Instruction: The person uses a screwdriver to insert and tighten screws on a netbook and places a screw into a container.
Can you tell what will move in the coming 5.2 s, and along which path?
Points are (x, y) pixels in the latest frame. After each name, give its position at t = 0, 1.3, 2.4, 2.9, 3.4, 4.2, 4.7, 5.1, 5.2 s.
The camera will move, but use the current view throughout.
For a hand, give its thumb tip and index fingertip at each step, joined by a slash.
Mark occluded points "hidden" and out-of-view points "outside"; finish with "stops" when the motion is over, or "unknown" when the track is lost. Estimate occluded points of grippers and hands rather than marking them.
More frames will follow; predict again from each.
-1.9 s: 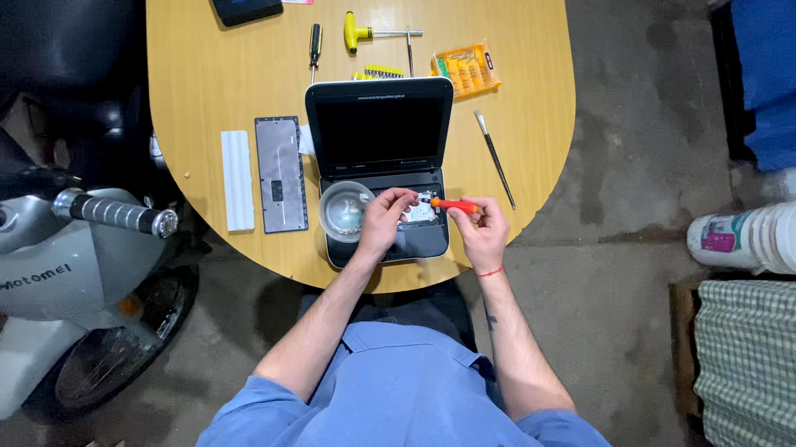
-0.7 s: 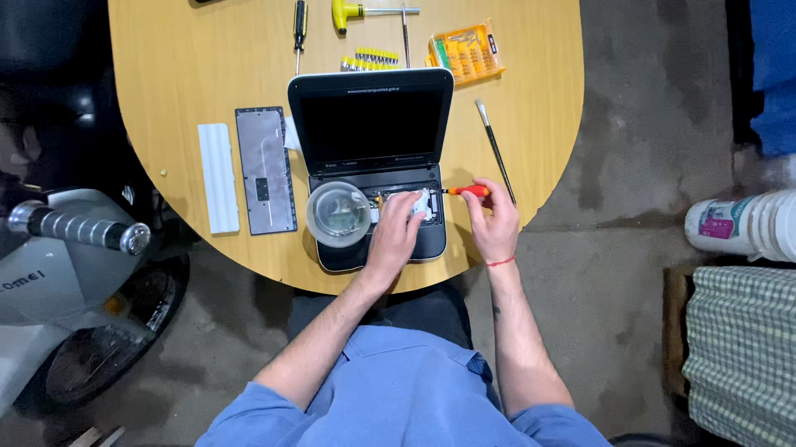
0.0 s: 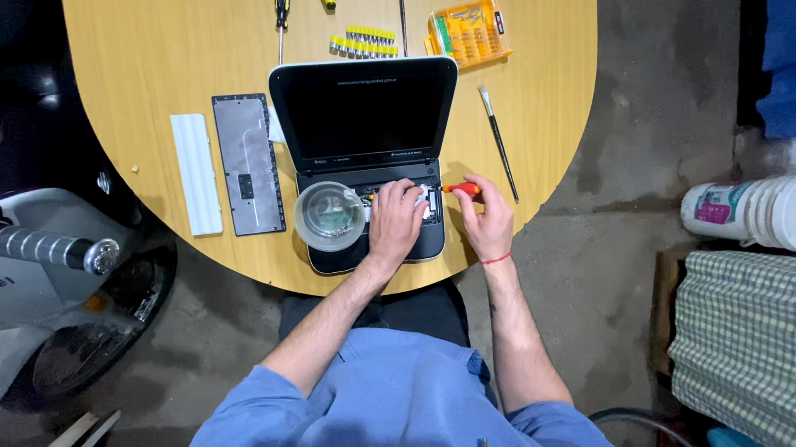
right hand: (455, 190)/(465, 177) (449, 194)/(457, 180) (453, 183)/(456, 163) (454, 186)/(461, 174) (450, 195)/(452, 175) (451, 197)/(454, 172) (465, 196)/(489, 166) stops

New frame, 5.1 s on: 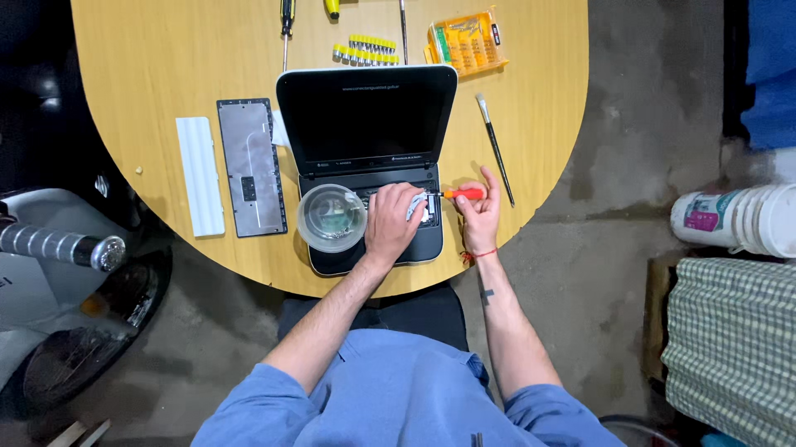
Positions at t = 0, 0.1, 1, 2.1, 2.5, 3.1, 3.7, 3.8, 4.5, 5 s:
right hand: (459, 195)/(486, 167) (459, 195)/(486, 166) (453, 198)/(479, 168) (451, 197)/(477, 169) (450, 198)/(476, 170) (449, 198)/(476, 171) (451, 196)/(458, 185) stops

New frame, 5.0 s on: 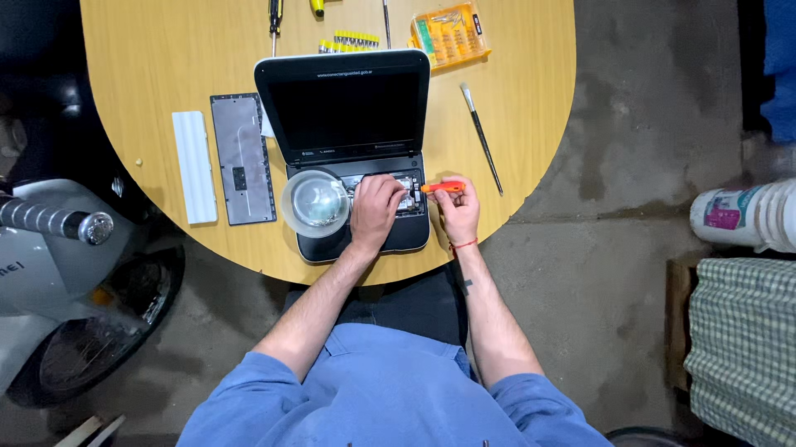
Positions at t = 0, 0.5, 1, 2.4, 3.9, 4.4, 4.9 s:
orange-handled screwdriver: (440, 186) (443, 186) (459, 168) (446, 177) stops
left hand: (407, 191)/(403, 190) (409, 190)/(403, 185) (414, 191)/(404, 183) (412, 188)/(410, 185) (413, 189)/(410, 182) stops
right hand: (439, 189)/(447, 177) (442, 186)/(449, 175) (466, 168)/(466, 159) (441, 183)/(446, 172) (449, 167)/(451, 163) stops

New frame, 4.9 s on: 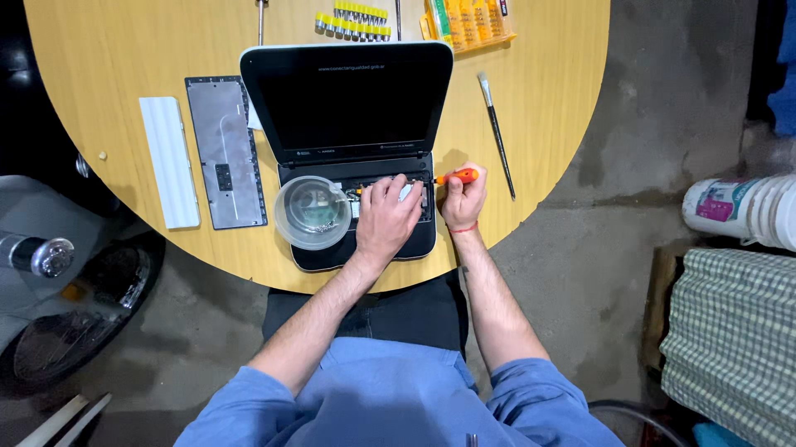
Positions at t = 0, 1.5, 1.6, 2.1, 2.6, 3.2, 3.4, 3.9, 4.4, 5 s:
orange-handled screwdriver: (454, 178) (440, 178) (435, 181) (448, 182) (450, 182) (453, 183) (455, 184) stops
left hand: (421, 198)/(420, 186) (422, 197)/(422, 184) (422, 196)/(421, 183) (421, 196)/(420, 185) (422, 197)/(421, 185) (421, 197)/(421, 186) (420, 199)/(420, 186) (419, 198)/(416, 180) (420, 200)/(420, 196) (420, 209)/(423, 202)
right hand: (458, 177)/(460, 168) (430, 183)/(432, 159) (434, 183)/(427, 167) (447, 186)/(445, 170) (448, 187)/(450, 173) (453, 186)/(457, 174) (455, 187)/(461, 174) (474, 182)/(478, 166) stops

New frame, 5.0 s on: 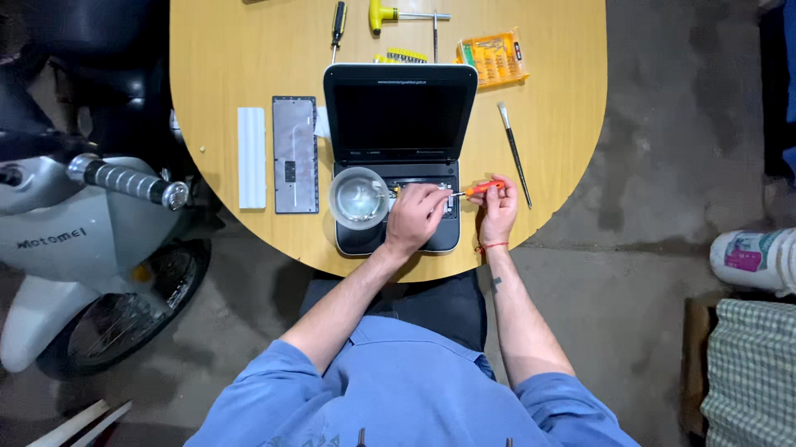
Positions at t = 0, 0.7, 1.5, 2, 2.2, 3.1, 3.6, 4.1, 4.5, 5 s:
orange-handled screwdriver: (481, 187) (482, 182) (417, 212) (410, 220) (406, 221) (430, 213) (441, 207) (444, 201) (443, 195) (423, 187)
clear round plastic container: (359, 197) (359, 197) (359, 197) (359, 197) (359, 197) (356, 198) (331, 187) (310, 174) (294, 165) (299, 165)
left hand: (446, 199)/(449, 194) (382, 202)/(386, 196) (372, 218)/(379, 215) (370, 219)/(377, 216) (371, 217)/(374, 212) (344, 205)/(319, 182) (312, 204)/(308, 185) (284, 184)/(276, 167) (276, 180)/(266, 166) (280, 178)/(268, 168)
right hand: (495, 183)/(497, 173) (493, 179)/(499, 171) (422, 218)/(434, 200) (411, 227)/(417, 213) (409, 228)/(416, 215) (431, 218)/(443, 204) (444, 211)/(455, 198) (449, 205)/(459, 193) (449, 199)/(459, 188) (425, 192)/(433, 178)

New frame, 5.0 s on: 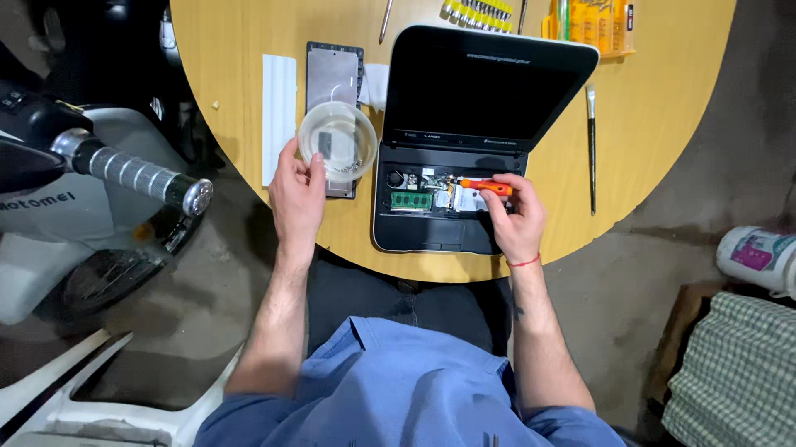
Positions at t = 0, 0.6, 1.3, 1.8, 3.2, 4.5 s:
orange-handled screwdriver: (483, 185) (481, 184) (481, 186) (478, 196) (473, 199) (422, 212)
clear round plastic container: (337, 142) (336, 141) (337, 140) (391, 196) (404, 202) (404, 203)
left hand: (315, 159)/(300, 141) (317, 172)/(314, 156) (314, 156)/(298, 135) (360, 203)/(364, 176) (384, 188)/(383, 184) (375, 201)/(371, 185)
right hand: (484, 191)/(497, 176) (484, 189)/(496, 175) (490, 191)/(502, 175) (487, 200)/(499, 185) (481, 203)/(493, 188) (419, 218)/(426, 206)

